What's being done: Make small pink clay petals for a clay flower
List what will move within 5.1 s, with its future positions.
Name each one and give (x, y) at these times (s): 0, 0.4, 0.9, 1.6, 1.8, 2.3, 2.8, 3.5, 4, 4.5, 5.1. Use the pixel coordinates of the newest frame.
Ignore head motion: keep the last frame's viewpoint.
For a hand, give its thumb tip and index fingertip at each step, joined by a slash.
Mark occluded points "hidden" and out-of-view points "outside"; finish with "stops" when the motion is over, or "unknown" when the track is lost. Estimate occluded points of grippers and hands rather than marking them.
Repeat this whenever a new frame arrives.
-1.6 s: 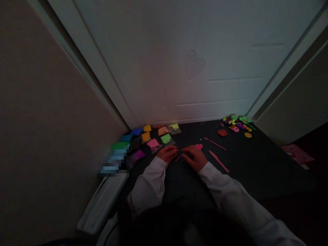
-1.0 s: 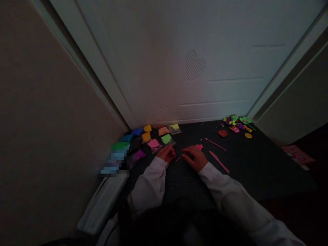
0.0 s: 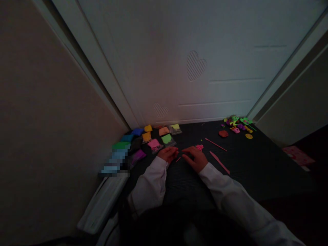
small pink clay petal: (176, 152) (175, 154) (173, 153) (180, 152) (182, 154) (183, 154) (184, 156) (185, 172) (184, 172) hidden hidden
left hand: (176, 150)/(176, 149) (175, 148)/(174, 150) (173, 145)/(173, 150) (179, 151)/(182, 153) (181, 154)/(183, 159) (178, 150)/(183, 153) (175, 146)/(179, 149) stops
right hand: (185, 157)/(182, 151) (185, 157)/(182, 151) (185, 157)/(182, 151) (185, 157)/(181, 150) (184, 158)/(181, 152) (185, 156)/(183, 154) (185, 156)/(185, 154) (186, 173)/(186, 172) (186, 172)/(187, 169) (192, 178)/(186, 170) (191, 179)/(185, 170)

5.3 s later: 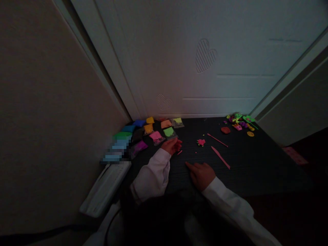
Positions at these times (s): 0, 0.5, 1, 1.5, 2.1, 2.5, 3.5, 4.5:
small pink clay petal: hidden hidden hidden hidden hidden (187, 164) (194, 162) (187, 149)
left hand: (177, 139)/(181, 142) (177, 138)/(181, 142) (177, 139)/(180, 142) (177, 139)/(180, 142) (177, 139)/(180, 142) (177, 139)/(181, 142) (179, 141)/(181, 143) (183, 146)/(184, 144)
right hand: (192, 172)/(186, 163) (192, 172)/(186, 163) (192, 172)/(186, 163) (192, 172)/(186, 163) (193, 171)/(187, 161) (192, 169)/(188, 162) (195, 163)/(194, 162) (190, 152)/(187, 149)

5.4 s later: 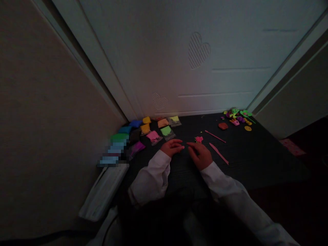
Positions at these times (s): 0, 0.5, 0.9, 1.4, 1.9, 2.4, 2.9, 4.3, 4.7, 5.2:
small pink clay petal: (183, 147) (185, 148) (185, 148) (185, 149) (184, 149) (184, 149) (184, 161) hidden hidden hidden
left hand: (184, 148)/(182, 142) (185, 150)/(184, 144) (185, 150)/(183, 143) (185, 149)/(183, 142) (185, 150)/(183, 142) (183, 147)/(181, 140) (177, 142)/(177, 139) stops
right hand: (190, 149)/(187, 144) (188, 151)/(187, 150) (187, 150)/(186, 149) (187, 151)/(186, 150) (187, 151)/(185, 151) (186, 151)/(186, 151) (185, 161)/(187, 162) (193, 169)/(186, 158) (190, 169)/(185, 160) (191, 168)/(186, 158)

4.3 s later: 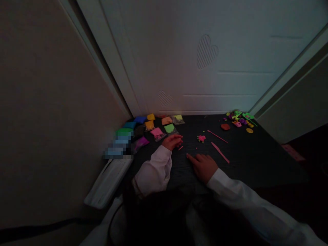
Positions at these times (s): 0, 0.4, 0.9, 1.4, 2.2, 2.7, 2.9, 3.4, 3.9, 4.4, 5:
left hand: (181, 140)/(182, 138) (181, 140)/(182, 138) (181, 140)/(182, 138) (181, 140)/(182, 138) (182, 141)/(183, 138) (187, 146)/(189, 142) (187, 146)/(189, 141) (187, 145)/(188, 141) (187, 147)/(186, 140) (187, 148)/(188, 142) (189, 149)/(189, 142)
right hand: (195, 165)/(188, 155) (193, 165)/(187, 157) (193, 164)/(188, 155) (193, 165)/(189, 157) (192, 148)/(191, 148) (193, 148)/(191, 145) (192, 149)/(191, 146) (192, 150)/(190, 146) (194, 149)/(191, 145) (193, 149)/(192, 148) (193, 149)/(191, 148)

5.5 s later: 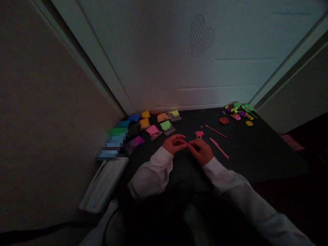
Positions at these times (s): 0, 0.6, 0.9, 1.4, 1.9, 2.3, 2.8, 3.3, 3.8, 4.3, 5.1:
small pink clay petal: (187, 144) (184, 144) (186, 144) (183, 153) (183, 156) stops
left hand: (186, 147)/(185, 138) (186, 145)/(185, 138) (186, 147)/(186, 138) (179, 138)/(179, 134) stops
right hand: (189, 147)/(188, 146) (191, 146)/(189, 145) (190, 147)/(189, 145) (186, 153)/(186, 152) (190, 151)/(187, 149) (202, 151)/(197, 143) (199, 152)/(194, 144) (198, 153)/(194, 145) (197, 152)/(194, 144) (197, 153)/(193, 144) (200, 148)/(197, 144)

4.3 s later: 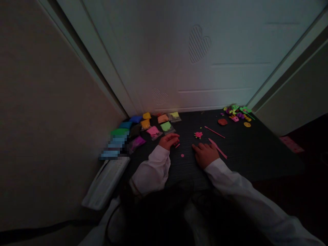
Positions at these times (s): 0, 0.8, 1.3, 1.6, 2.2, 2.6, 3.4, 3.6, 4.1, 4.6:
left hand: (178, 139)/(179, 136) (178, 138)/(179, 136) (178, 139)/(179, 137) (179, 140)/(180, 138) (180, 145)/(179, 143) stops

